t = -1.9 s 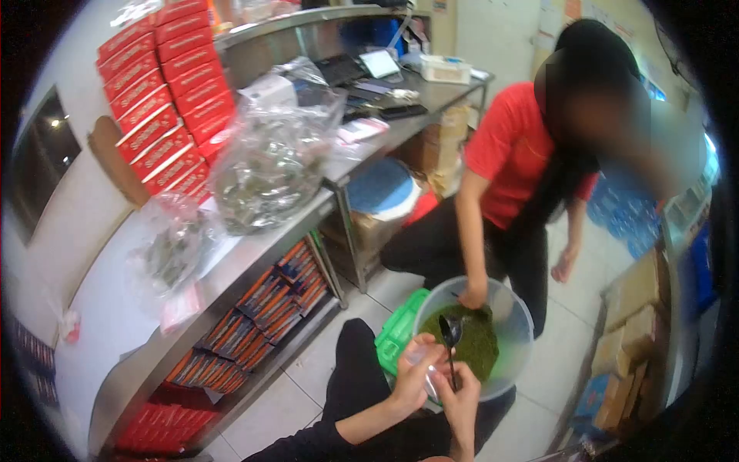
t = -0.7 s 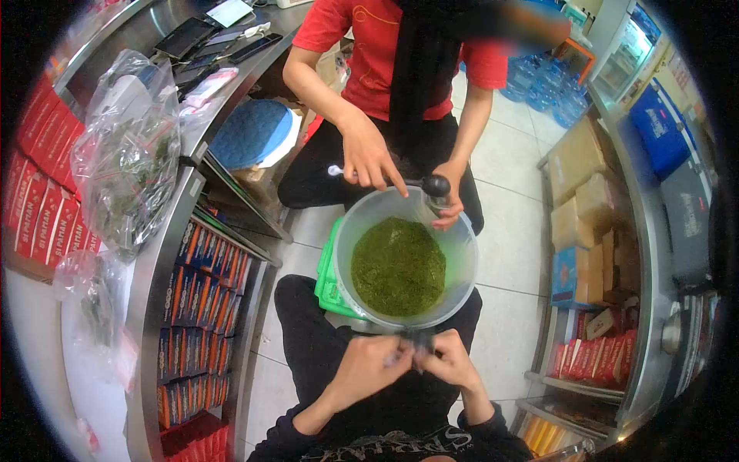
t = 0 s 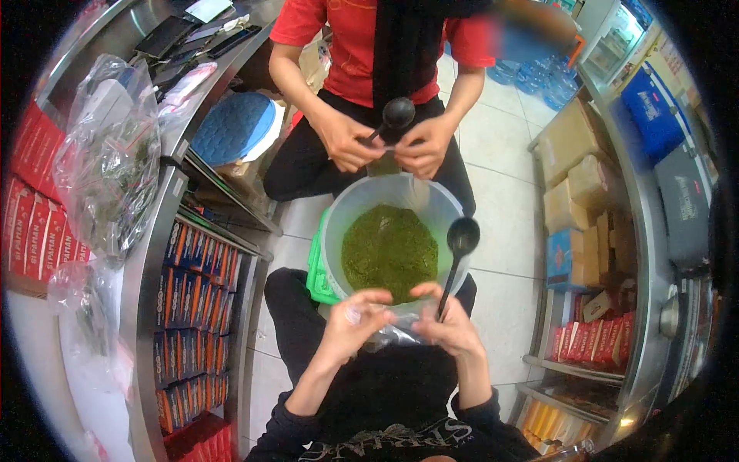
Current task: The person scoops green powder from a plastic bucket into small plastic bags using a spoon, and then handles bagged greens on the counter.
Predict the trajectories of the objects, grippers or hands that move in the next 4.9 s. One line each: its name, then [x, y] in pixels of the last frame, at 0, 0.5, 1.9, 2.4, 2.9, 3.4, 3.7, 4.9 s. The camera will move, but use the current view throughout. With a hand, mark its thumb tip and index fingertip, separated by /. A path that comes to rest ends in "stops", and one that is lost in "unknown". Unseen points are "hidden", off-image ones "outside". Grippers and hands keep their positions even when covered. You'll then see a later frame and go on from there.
black plastic spoon: [455, 261] [385, 294] [424, 286] [415, 262] [462, 267] [471, 284] [365, 326] [398, 264]
bunch of empty zip bags: [352, 315] [294, 315] [306, 311] [374, 274] [404, 288] [353, 329] [282, 375] [313, 309]
small clear zip bag: [396, 329] [310, 311] [318, 303] [385, 270] [420, 277] [395, 326] [316, 375] hidden
left hand: [395, 332]/[392, 305] [320, 314]/[305, 280] [337, 300]/[312, 271] [397, 281]/[384, 245] [435, 291]/[414, 246] [381, 312]/[380, 309] [286, 362]/[289, 356] [346, 300]/[324, 288]
right hand: [409, 329]/[406, 302] [408, 285]/[406, 282] [446, 278]/[436, 278] [464, 274]/[445, 262] [437, 310]/[461, 277] [413, 307]/[412, 307] [324, 355]/[329, 349] [366, 310]/[371, 306]

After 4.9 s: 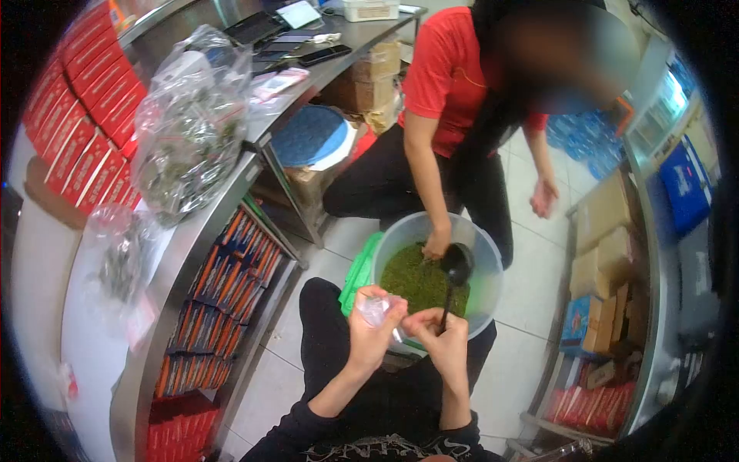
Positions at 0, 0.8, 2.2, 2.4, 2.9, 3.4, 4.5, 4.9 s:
black plastic spoon: [451, 286] [424, 367] [431, 327] [456, 320] [474, 271] [486, 304] [510, 282] [434, 288]
bunch of empty zip bags: [371, 310] hidden [320, 303] [340, 300] [421, 289] [426, 282] [423, 303] [366, 318]
small clear zip bag: [397, 331] [427, 343] [333, 303] [353, 294] [431, 293] [438, 288] [453, 313] [396, 339]
left hand: [403, 308]/[385, 293] [423, 347]/[416, 340] [349, 303]/[330, 273] [366, 296]/[348, 269] [442, 300]/[436, 268] [450, 294]/[440, 258] [445, 295]/[444, 297] [388, 312]/[389, 307]
right hand: [416, 320]/[420, 318] [439, 338]/[442, 338] [450, 324]/[450, 322] [473, 316]/[468, 315] [508, 281]/[497, 274] [499, 344]/[497, 320] [473, 299]/[470, 299] [399, 310]/[396, 308]

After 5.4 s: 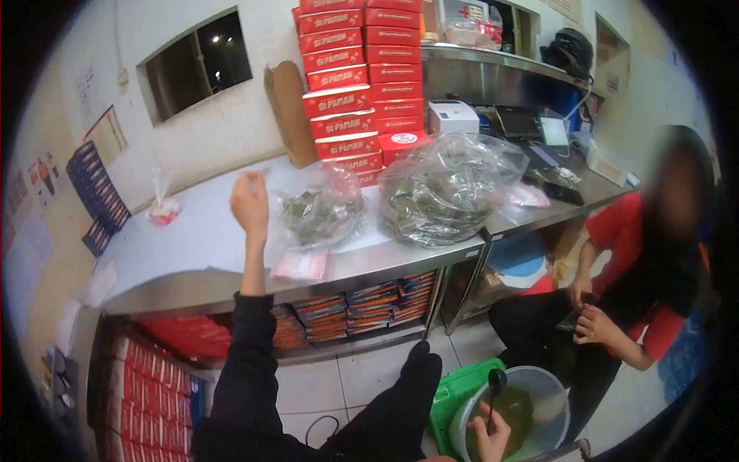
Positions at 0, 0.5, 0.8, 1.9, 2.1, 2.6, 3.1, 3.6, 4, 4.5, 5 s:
black plastic spoon: [493, 395] [517, 439] [507, 433] [537, 451] [532, 455] [527, 458] [521, 451] [552, 439] [471, 436] [508, 458] [539, 431]
bunch of empty zip bags: [453, 376] [410, 308] [563, 332] [489, 438] [484, 438] [479, 444] [474, 429] [468, 412] [462, 398] [469, 392] [511, 423]
small clear zip bag: hidden hidden hidden [501, 446] [494, 452] [500, 449] [508, 446] [510, 452] [472, 407] [478, 395] [517, 428]
left hand: [259, 183]/[257, 181] [449, 322]/[432, 261] [582, 350]/[506, 225] [497, 452]/[498, 445] [493, 451]/[495, 443] [493, 454]/[488, 453] [494, 453]/[491, 447] outside/[527, 437] [476, 407]/[480, 386] [489, 405]/[495, 375] [517, 437]/[528, 415]
right hand: [480, 418]/[486, 405] [501, 460]/[504, 449] [498, 455]/[502, 446] [501, 460]/[503, 456] outside [492, 457]/outside [510, 454]/[528, 445] [504, 452]/[526, 436] [481, 451]/[478, 443] outside/[517, 461] [551, 457]/[552, 446]

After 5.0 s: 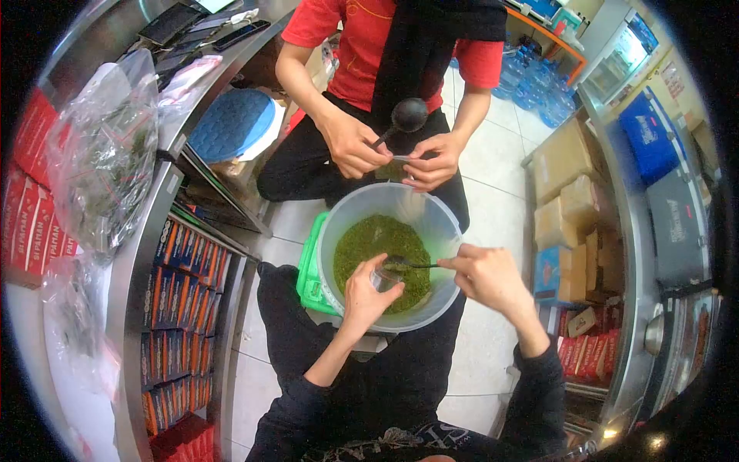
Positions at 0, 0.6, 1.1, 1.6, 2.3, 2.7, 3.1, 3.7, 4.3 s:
black plastic spoon: [413, 266] [432, 271] [399, 304] [428, 274] [433, 261] [472, 312] [424, 338] [312, 322] [377, 278]
bunch of empty zip bags: [375, 281] [385, 278] [341, 293] [362, 299] [397, 307] [354, 323] [316, 349] [316, 333] [317, 317]
small clear zip bag: [388, 278] [399, 276] [355, 282] [374, 288] [413, 299] [394, 328] [349, 356] [57, 336] hidden
left hand: [399, 286]/[384, 255] [400, 283]/[394, 248] [373, 293]/[350, 253] [380, 298]/[375, 264] [427, 306]/[402, 263] [376, 307]/[371, 313] [340, 331]/[340, 328] [60, 332]/[53, 336] [341, 307]/[321, 282]
right hand: [461, 276]/[447, 264] [473, 300]/[462, 284] [410, 296]/[410, 294] [470, 277]/[455, 269] [408, 301]/[423, 282] [416, 309]/[412, 307] [350, 334]/[350, 332] [306, 348]/[296, 340] [361, 309]/[365, 308]

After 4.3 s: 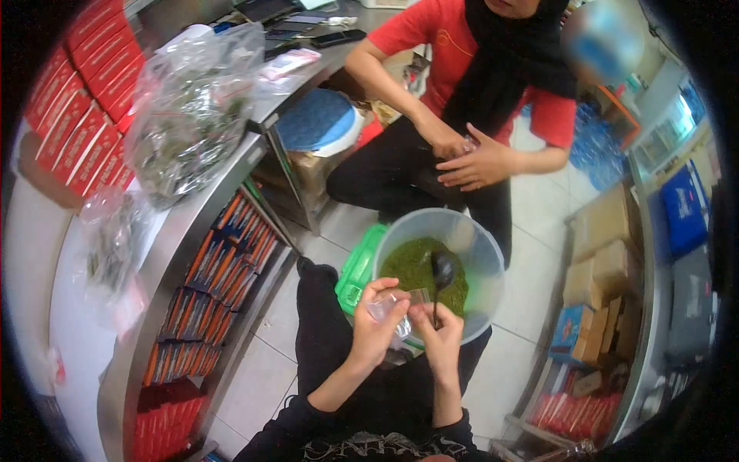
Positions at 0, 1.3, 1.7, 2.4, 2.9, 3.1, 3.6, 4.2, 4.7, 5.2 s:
black plastic spoon: [439, 286] [486, 306] [447, 318] [449, 324] [466, 290] [457, 295] [484, 288] [489, 309] [431, 314] [405, 305]
bunch of empty zip bags: [379, 308] [404, 324] [381, 340] [345, 317] [419, 302] [417, 297] [443, 311] [402, 324] [205, 332] hidden
small clear zip bag: [410, 310] [433, 336] [397, 331] [361, 307] [430, 304] [429, 297] [455, 306] [431, 332] [227, 296] hidden
left hand: [404, 303]/[391, 279] [423, 333]/[416, 309] [406, 342]/[400, 307] [361, 292]/[361, 271] [437, 312]/[435, 280] [435, 309]/[431, 274] [466, 318]/[459, 281] [426, 315]/[422, 317] [202, 310]/[214, 304] [203, 271]/[204, 256]
right hand: [418, 311]/[421, 311] [439, 337]/[444, 316] [465, 343]/[471, 326] [469, 316]/[463, 316] [500, 299]/[493, 289] [493, 320]/[481, 300] [458, 326]/[472, 310] [448, 316]/[446, 317] [390, 326]/[376, 327] [377, 336]/[371, 327]

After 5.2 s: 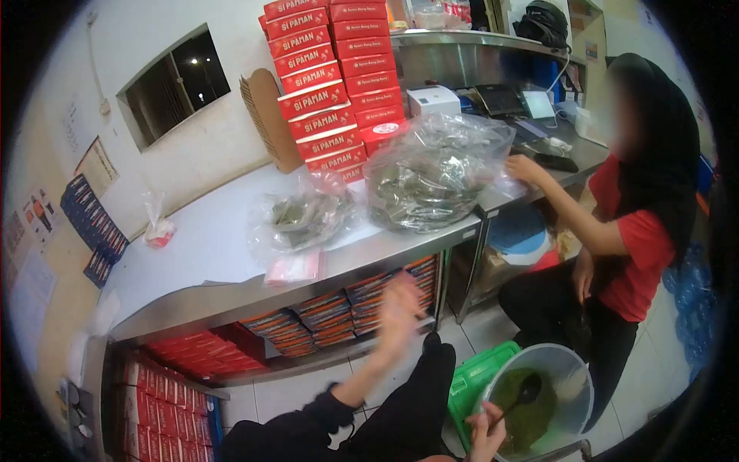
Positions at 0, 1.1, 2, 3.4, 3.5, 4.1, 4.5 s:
black plastic spoon: [516, 402] [545, 411] [569, 414] [560, 423] [572, 415] [524, 461] [566, 450]
bunch of empty zip bags: hidden [497, 416] [491, 405] [510, 404] [523, 403] [526, 398] [526, 420]
small clear zip bag: hidden [519, 424] [511, 433] [520, 405] [532, 406] [536, 400] [538, 435]
left hand: [411, 292]/[413, 282] [513, 425]/[511, 423] [510, 424]/[512, 417] [515, 416]/[535, 388] [528, 417]/[544, 392] [534, 415]/[549, 384] [542, 434]/[550, 417]
right hand: [482, 414]/[481, 406] [520, 431]/[517, 433] [514, 440]/[525, 420] [583, 434]/[577, 427] [597, 428]/[591, 420] outside [546, 434]/[549, 437]

